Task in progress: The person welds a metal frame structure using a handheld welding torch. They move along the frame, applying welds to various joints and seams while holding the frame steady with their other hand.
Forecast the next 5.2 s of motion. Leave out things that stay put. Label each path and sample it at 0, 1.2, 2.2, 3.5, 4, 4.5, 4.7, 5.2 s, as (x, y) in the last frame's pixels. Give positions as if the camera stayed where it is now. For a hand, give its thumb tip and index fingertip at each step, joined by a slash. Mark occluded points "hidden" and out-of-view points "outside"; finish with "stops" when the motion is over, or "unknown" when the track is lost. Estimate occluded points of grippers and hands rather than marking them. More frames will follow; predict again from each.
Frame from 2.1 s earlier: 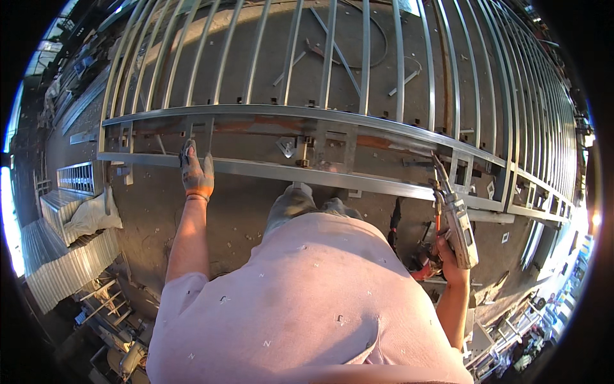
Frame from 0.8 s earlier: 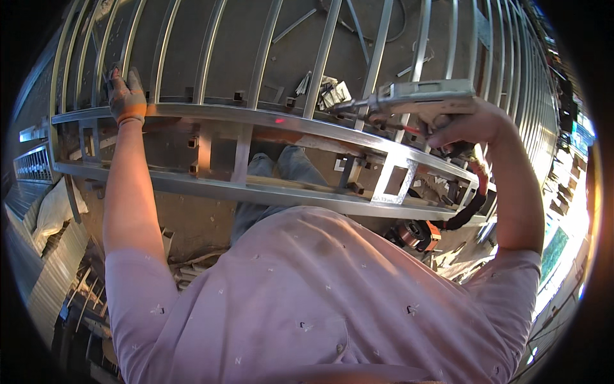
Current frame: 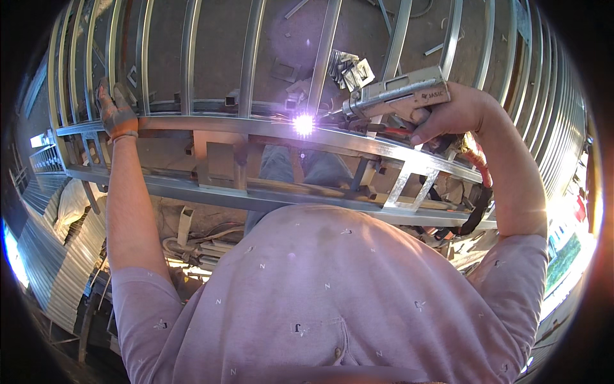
handheld welding torch with cable: (401, 97) (405, 98) (443, 58) (334, 76) (338, 75) (341, 76) (344, 76) (348, 76)
right hand: (418, 143)/(406, 121) (422, 143)/(410, 119) (451, 125)/(436, 93) (355, 126)/(342, 104) (360, 127)/(346, 103) (364, 128)/(353, 106) (366, 127)/(355, 105) (369, 127)/(362, 107)

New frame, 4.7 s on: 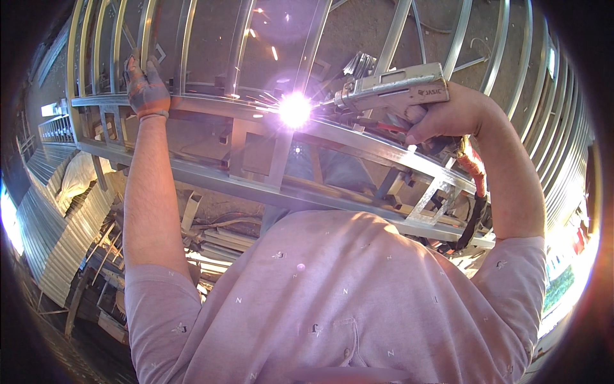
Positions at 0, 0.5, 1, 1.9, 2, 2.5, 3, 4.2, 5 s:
handheld welding torch with cable: (398, 90) (401, 91) (448, 52) (318, 57) (317, 57) (320, 58) (323, 59) (335, 62) (462, 220)
left hand: (151, 60)/(134, 54) (150, 60)/(132, 54) (153, 62)/(142, 55) (157, 59)/(142, 49) (157, 59)/(143, 50) (157, 59)/(142, 52) (154, 60)/(138, 49) (157, 59)/(142, 52) (170, 45)/(148, 41)
right hand: (413, 143)/(403, 120) (416, 144)/(409, 122) (452, 123)/(432, 84) (335, 112)/(332, 96) (334, 111)/(332, 95) (337, 113)/(331, 94) (342, 114)/(332, 91) (356, 116)/(347, 97) (416, 241)/(429, 218)

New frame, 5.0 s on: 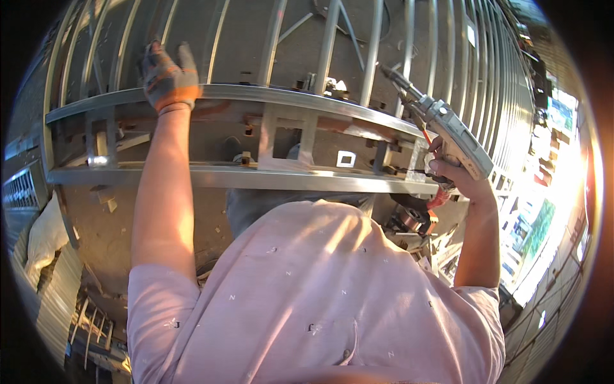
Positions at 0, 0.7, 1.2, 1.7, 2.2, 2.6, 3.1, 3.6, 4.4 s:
handheld welding torch with cable: (455, 136) (469, 176) (473, 173) (472, 177) (491, 233) (514, 66) (288, 36) (283, 39) (285, 42)
left hand: (185, 45)/(156, 41) (166, 49)/(143, 43) (157, 52)/(133, 49) (164, 50)/(136, 53) (145, 57)/(128, 54) (81, 75)/(70, 79) (76, 82)/(63, 80) (73, 86)/(62, 84) (75, 91)/(63, 88)
right hand: (433, 167)/(433, 148) (446, 190)/(451, 179) (451, 187)/(455, 174) (452, 186)/(454, 178) (466, 245)/(473, 229) (514, 114)/(510, 69) (308, 67)/(297, 58) (305, 66)/(292, 60) (307, 69)/(295, 63)

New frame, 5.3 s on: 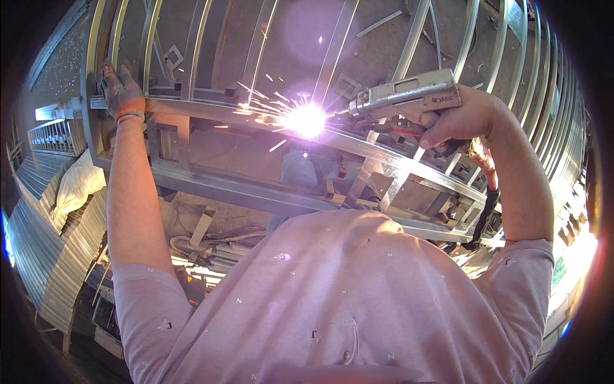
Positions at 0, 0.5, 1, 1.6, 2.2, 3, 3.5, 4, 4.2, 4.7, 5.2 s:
handheld welding torch with cable: (411, 98) (414, 99) (431, 95) (349, 59) (337, 67) (341, 70) (347, 71) (350, 72) (352, 71) (371, 85) (452, 179)
left hand: (126, 68)/(108, 62) (124, 67)/(108, 63) (127, 66)/(111, 60) (124, 67)/(110, 64) (131, 67)/(114, 65) (126, 65)/(109, 65) (130, 67)/(112, 65) (132, 68)/(114, 64) (127, 77)/(121, 63) (129, 67)/(113, 62) (147, 54)/(126, 57)
right hand: (426, 146)/(414, 122) (430, 148)/(416, 122) (448, 143)/(436, 116) (362, 118)/(349, 84) (357, 123)/(340, 96) (360, 124)/(344, 97) (367, 122)/(350, 97) (370, 122)/(365, 105) (371, 122)/(364, 106) (385, 140)/(369, 112) (432, 206)/(436, 184)

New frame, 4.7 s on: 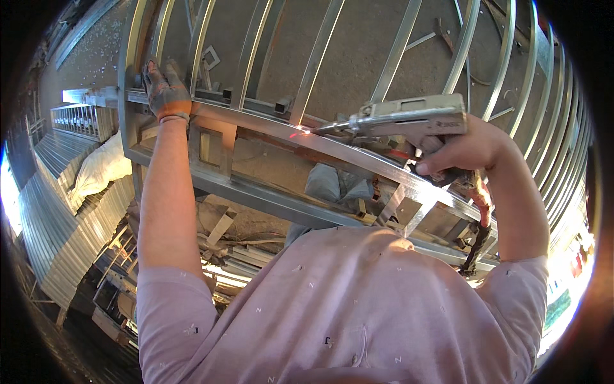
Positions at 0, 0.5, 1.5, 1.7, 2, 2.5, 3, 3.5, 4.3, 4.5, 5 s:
handheld welding torch with cable: (414, 118) (475, 210) (230, 239) (183, 265) (221, 324) (172, 309) (111, 285) hidden (77, 349) (108, 362) (341, 313)
left hand: (172, 65)/(155, 57) (192, 54)/(168, 54) (278, 265)/(302, 252) (289, 298)/(313, 292) (288, 330)/(309, 330) (254, 325)/(268, 318) (184, 307)/(197, 301) (24, 271)/(22, 260) (102, 329)/(96, 321) (164, 344)/(159, 339) (323, 349)/(335, 345)
right hand: (423, 172)/(410, 143) (454, 233)/(459, 213) (210, 296)/(224, 264) (188, 317)/(201, 291) (267, 344)/(293, 340) (374, 265)/(378, 258) (318, 272)/(322, 265) (216, 298)/(225, 274) (324, 246)/(319, 241) (328, 253)/(317, 247) (331, 344)/(348, 329)

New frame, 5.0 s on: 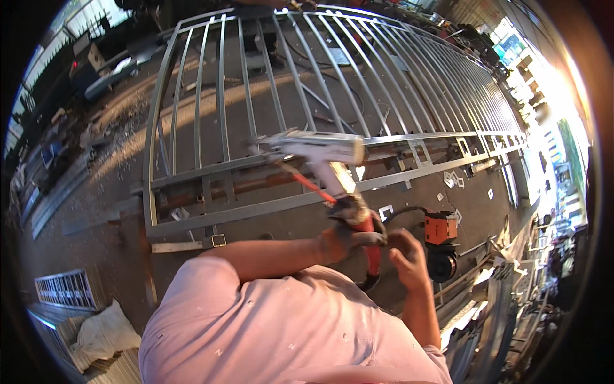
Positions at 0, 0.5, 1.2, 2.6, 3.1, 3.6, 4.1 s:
handheld welding torch with cable: (317, 152) (346, 124) (279, 94) (260, 129) stops
left hand: (377, 244)/(382, 235) (382, 218)/(384, 213) (148, 231)/(133, 237) (143, 235)/(132, 249) (142, 232)/(132, 244) stops
right hand: (388, 253)/(387, 240) (327, 150)/(329, 141) (295, 108)/(293, 103) (273, 137)/(269, 137) stops

